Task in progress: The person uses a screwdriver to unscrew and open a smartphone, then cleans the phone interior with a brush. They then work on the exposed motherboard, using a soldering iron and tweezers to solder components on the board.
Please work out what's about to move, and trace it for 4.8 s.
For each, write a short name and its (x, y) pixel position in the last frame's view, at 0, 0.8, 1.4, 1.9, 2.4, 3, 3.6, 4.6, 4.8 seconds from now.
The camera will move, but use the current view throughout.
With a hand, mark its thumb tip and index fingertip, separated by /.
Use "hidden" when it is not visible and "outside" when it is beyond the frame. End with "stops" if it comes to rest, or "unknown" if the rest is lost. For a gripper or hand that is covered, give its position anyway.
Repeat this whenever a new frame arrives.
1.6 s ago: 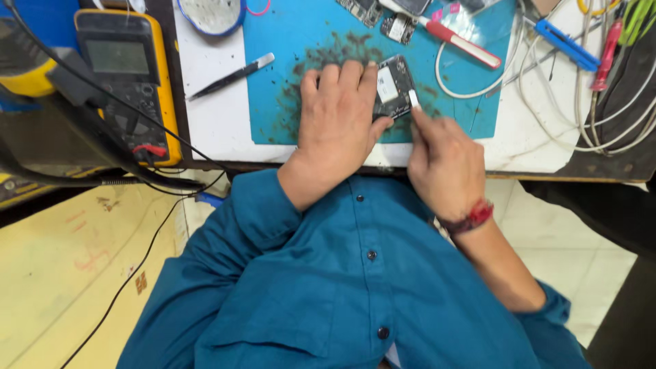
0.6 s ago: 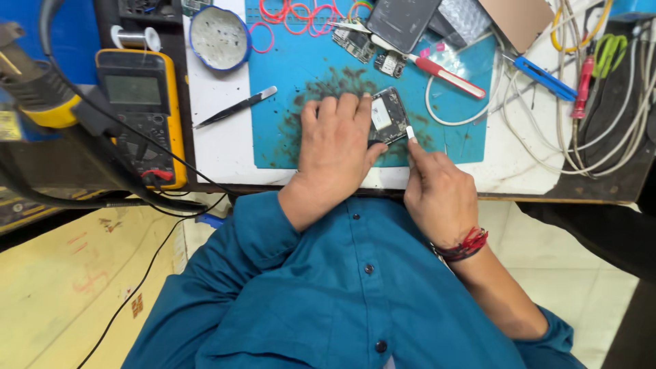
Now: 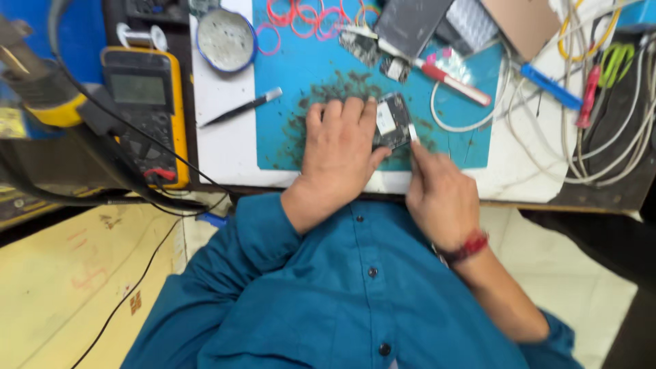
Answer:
silver metal tweezers: (415, 140) (403, 112) (402, 112) (402, 108) (403, 111) (402, 109) (400, 104) (407, 115) (406, 109)
right hand: (415, 160)/(412, 138) (410, 142)/(405, 123) (408, 144)/(402, 121) (407, 141)/(403, 117) (406, 138)/(402, 115) (406, 137)/(405, 115) (406, 136)/(404, 112) stops

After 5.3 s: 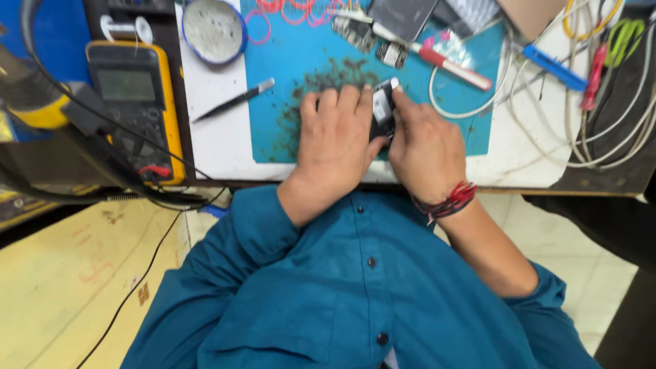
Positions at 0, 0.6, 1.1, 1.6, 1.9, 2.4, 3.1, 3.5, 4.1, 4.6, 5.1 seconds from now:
opened black smartphone: (373, 112) (373, 111) (373, 111) (371, 109) (372, 110) (372, 111) (372, 110) (374, 110) (375, 111) (359, 117) (362, 118)
silver metal tweezers: (397, 90) (402, 104) (429, 115) (501, 95) stops
red and white toothbrush: (430, 56) (430, 56) (430, 56) (430, 56) (430, 56) (430, 56) (423, 51) (434, 144) (425, 78) (401, 102) (430, 91)
left hand: (384, 142)/(369, 86) (384, 143)/(369, 85) (383, 140)/(367, 83) (378, 142)/(367, 84) (378, 139)/(368, 83) (381, 143)/(368, 84) (385, 140)/(367, 83) (387, 142)/(371, 84) (387, 141)/(371, 82) (393, 178)/(377, 124) (391, 181)/(380, 126)
right hand: (403, 123)/(398, 97) (406, 131)/(400, 105) (435, 135)/(433, 109) (372, 146)/(386, 89) (371, 153)/(391, 91) (381, 140)/(389, 91) (436, 72)/(436, 49) (433, 146)/(423, 115) (433, 115)/(425, 82) (428, 128)/(407, 103) (423, 119)/(398, 86)

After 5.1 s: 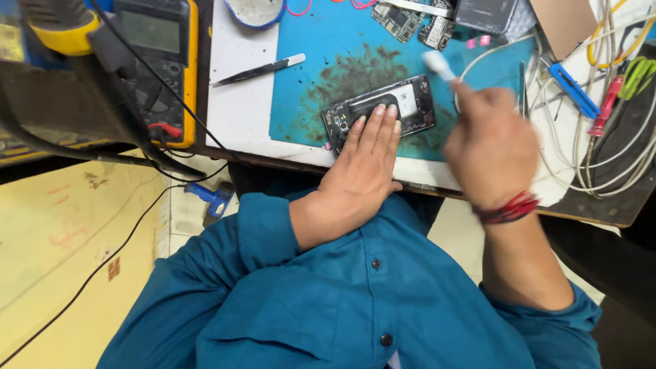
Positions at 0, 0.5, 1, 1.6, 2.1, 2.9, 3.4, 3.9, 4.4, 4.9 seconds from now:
opened black smartphone: (378, 113) (380, 114) (385, 114) (382, 114) (376, 108) (370, 112) (378, 109) (374, 112) (368, 103) (384, 114)
red and white toothbrush: (459, 90) (409, 104) (416, 94) (406, 109) (488, 89) (486, 133) (449, 109) (424, 104) (387, 72) (604, 126)
left hand: (396, 181)/(395, 124) (398, 182)/(397, 121) (402, 190)/(400, 126) (402, 185)/(399, 120) (397, 163)/(392, 112) (383, 92)/(359, 89) (360, 132)/(346, 122) (388, 156)/(389, 114) (385, 155)/(387, 116) (374, 147)/(393, 87)
right hand: (442, 120)/(423, 84) (420, 131)/(398, 106) (420, 113)/(392, 97) (445, 121)/(421, 97) (472, 108)/(467, 92) (473, 148)/(485, 131) (443, 122)/(442, 108) (428, 126)/(412, 102) (397, 108)/(386, 85) (573, 144)/(580, 139)

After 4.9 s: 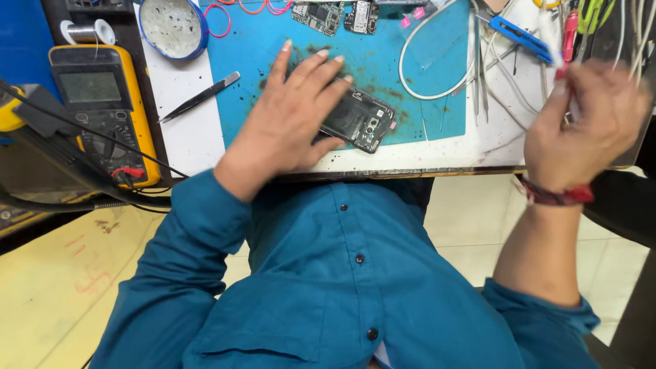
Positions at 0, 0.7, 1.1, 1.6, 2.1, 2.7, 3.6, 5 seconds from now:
silver metal tweezers: (479, 70) (519, 72) (334, 111) (336, 117) (424, 101) (407, 123) (458, 117) (436, 109)
blue utility knife: (521, 39) (529, 12) (536, 29) stops
left hand: (342, 145)/(343, 83) (383, 183)/(371, 105) (378, 178)/(371, 121) (372, 169)/(373, 125) (382, 185)/(371, 105) (380, 182)/(371, 106) (352, 107)/(337, 80) (352, 105)/(331, 70)
right hand: (544, 98)/(549, 91) (517, 70)/(520, 58) (330, 110)/(334, 103) (329, 111)/(332, 106) (420, 83)/(429, 84) (409, 120)/(415, 118) (432, 112)/(436, 106) (405, 103)/(407, 103)

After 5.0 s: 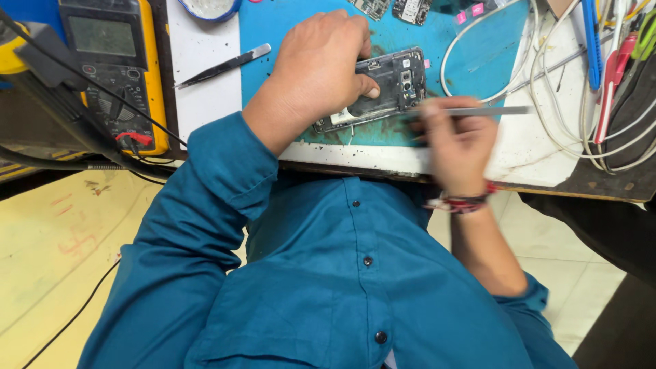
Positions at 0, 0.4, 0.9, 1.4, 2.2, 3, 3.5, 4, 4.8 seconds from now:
silver metal tweezers: (472, 112) (498, 107) (496, 97) (460, 99) (490, 80) (386, 123) (418, 118) (354, 127) (537, 59)
left hand: (377, 94)/(360, 54) (376, 93)/(359, 54) (379, 91)/(362, 52) (379, 94)/(364, 52) (381, 92)/(363, 52) (387, 89)/(369, 46) (387, 89)/(368, 50) (388, 89)/(370, 47) (337, 7)/outside
right hand: (433, 101)/(434, 100) (440, 105)/(443, 105) (431, 98)/(435, 100) (434, 108)/(432, 105) (437, 98)/(439, 97) (376, 121)/(379, 117) (365, 120)/(363, 117) (350, 124)/(345, 123) (476, 72)/(480, 97)

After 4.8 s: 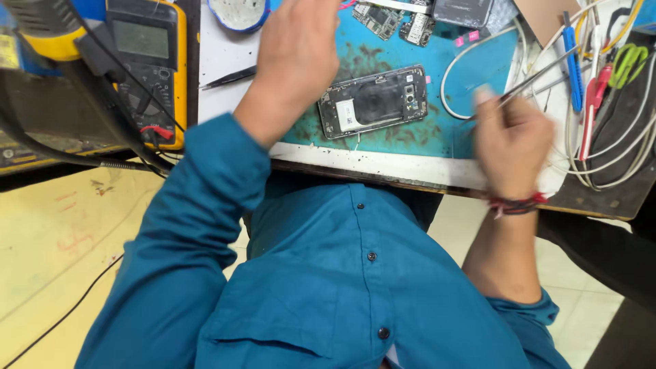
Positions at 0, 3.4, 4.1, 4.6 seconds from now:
silver metal tweezers: (528, 82) (560, 70) stops
phone motherboard: (378, 18) (378, 18) (378, 18) (359, 90)
corded soldering iron: hidden hidden (476, 171) (413, 81)
left hand: (352, 28)/outside (186, 8)/outside (381, 204)/(384, 214) (365, 111)/(363, 49)
right hand: (474, 93)/(477, 117) (373, 199)/(377, 191) (456, 134)/(454, 126) (392, 67)/(409, 44)

